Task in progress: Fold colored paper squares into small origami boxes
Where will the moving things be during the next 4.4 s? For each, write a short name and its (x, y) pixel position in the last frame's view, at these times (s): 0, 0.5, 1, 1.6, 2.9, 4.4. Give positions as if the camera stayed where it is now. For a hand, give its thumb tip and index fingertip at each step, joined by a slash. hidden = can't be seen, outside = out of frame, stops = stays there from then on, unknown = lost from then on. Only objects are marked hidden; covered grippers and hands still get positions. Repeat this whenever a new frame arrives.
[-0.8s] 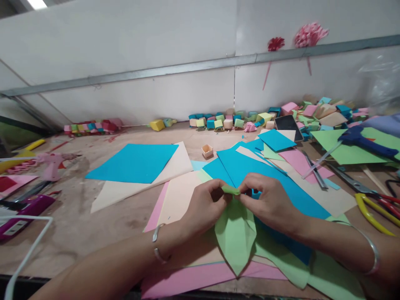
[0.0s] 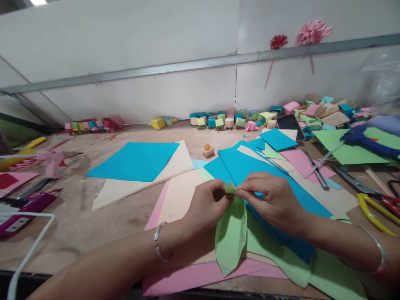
light green origami paper box: (231, 227) (239, 232) (236, 230) (237, 233) (242, 245) (227, 191)
left hand: (234, 195)/(230, 200) (234, 200)/(233, 199) (232, 194)/(233, 197) (228, 200)/(236, 203) (238, 213)/(243, 211) (234, 187)/(242, 188)
right hand: (238, 190)/(237, 196) (250, 196)/(247, 198) (252, 198)/(239, 200) (242, 197)/(245, 202) (251, 200)/(250, 214) (242, 183)/(239, 179)

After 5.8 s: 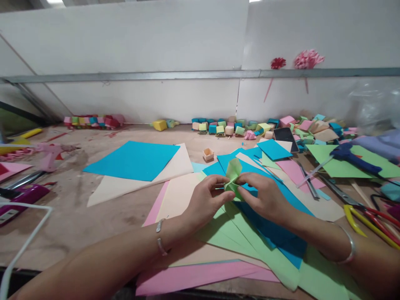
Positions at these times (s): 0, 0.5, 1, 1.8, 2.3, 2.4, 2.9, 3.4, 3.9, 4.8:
light green origami paper box: (233, 181) (236, 184) (241, 193) (238, 200) (242, 195) (241, 196) (242, 200) (231, 181) (231, 185) (233, 190)
left hand: (235, 194)/(231, 184) (240, 200)/(236, 185) (235, 190)/(233, 186) (234, 189)/(229, 191) (236, 191)/(243, 196) (237, 195)/(244, 195) (236, 194)/(245, 188) (225, 176)/(233, 172) (229, 183)/(230, 173) (227, 182)/(238, 181)
right hand: (241, 188)/(235, 187) (244, 187)/(241, 175) (241, 189)/(237, 187) (241, 195)/(234, 186) (247, 187)/(242, 189) (246, 188)/(241, 192) (244, 189)/(238, 192) (249, 183)/(244, 177) (231, 197)/(233, 196) (242, 185)/(243, 178)

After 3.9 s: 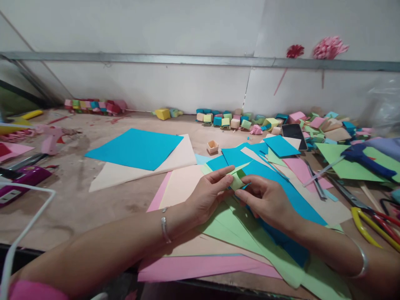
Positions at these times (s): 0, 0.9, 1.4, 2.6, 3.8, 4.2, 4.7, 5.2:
light green origami paper box: (237, 179) (239, 185) (244, 193) (243, 189) (248, 207) (242, 203) (236, 198) (240, 199)
left hand: (236, 177)/(236, 167) (233, 176)/(244, 175) (237, 183)/(246, 179) (236, 178)/(247, 179) (243, 197)/(251, 184) (248, 210)/(259, 198) (234, 192)/(246, 184) (241, 198)/(250, 190)
right hand: (236, 191)/(237, 191) (249, 181)/(250, 173) (256, 187)/(257, 190) (261, 188)/(244, 187) (253, 194)/(256, 200) (252, 198)/(250, 203) (244, 201)/(253, 207) (249, 198)/(257, 210)

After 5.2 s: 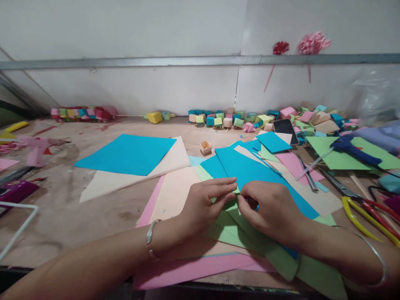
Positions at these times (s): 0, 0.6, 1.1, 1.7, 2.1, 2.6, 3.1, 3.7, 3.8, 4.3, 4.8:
light green origami paper box: (233, 198) (227, 188) (227, 193) (226, 195) (227, 200) (227, 206) (227, 206) (227, 207) (226, 204) (226, 202) (226, 197)
left hand: (234, 197)/(242, 189) (223, 183)/(230, 184) (216, 187)/(229, 178) (219, 184)/(232, 183) (223, 190)/(234, 189) (225, 198)/(234, 196) (226, 197)/(234, 198) (218, 198)/(233, 198) (220, 196)/(231, 199) (221, 191)/(229, 193) (216, 189)/(230, 186)
right hand: (242, 196)/(250, 207) (242, 180)/(235, 178) (237, 187)/(232, 186) (235, 190)/(233, 190) (236, 193)/(235, 195) (240, 195)/(235, 200) (242, 195)/(239, 204) (236, 195)/(233, 200) (236, 193)/(235, 199) (237, 194)/(233, 197) (240, 180)/(234, 183)

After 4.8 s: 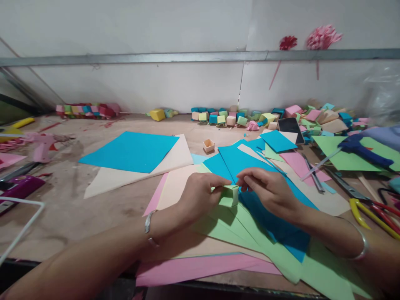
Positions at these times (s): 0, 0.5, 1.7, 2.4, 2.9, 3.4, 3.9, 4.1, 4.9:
light green origami paper box: (229, 196) (230, 195) (233, 205) (233, 205) (235, 206) (230, 207) (233, 198) (231, 197) (233, 193)
left hand: (219, 188)/(233, 185) (217, 187)/(234, 182) (225, 195)/(239, 199) (223, 192)/(239, 200) (226, 192)/(241, 199) (229, 195)/(236, 176) (228, 193)/(237, 190) (230, 190)/(231, 197) (230, 172)/(242, 174)
right hand: (244, 179)/(238, 182) (244, 184)/(236, 184) (247, 187)/(243, 194) (249, 189)/(245, 195) (245, 194)/(244, 199) (239, 195)/(237, 199) (242, 186)/(242, 193) stops

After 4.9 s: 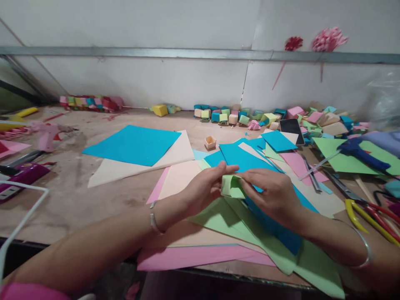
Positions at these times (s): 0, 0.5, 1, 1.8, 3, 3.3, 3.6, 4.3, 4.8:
light green origami paper box: (233, 187) (238, 200) (231, 175) (238, 156) (219, 135) stops
small pink paper square: (304, 167) (304, 167) (304, 167) (304, 167) (304, 167) (304, 167) (304, 167) (293, 156) (303, 148)
left hand: (231, 167)/(243, 170) (237, 176)/(245, 192) (223, 160)/(238, 161) (224, 164)/(235, 161) (226, 168)/(235, 169) (228, 170)/(236, 170) (231, 173)/(238, 173) (246, 233)/(262, 218) (244, 225)/(259, 209)
right hand: (243, 181)/(240, 187) (242, 183)/(237, 192) (234, 185)/(231, 176) (242, 156)/(240, 162) (226, 132)/(227, 131) (261, 139)/(261, 140) (342, 172)/(335, 171) (292, 167)/(293, 169) (307, 146)/(305, 151)

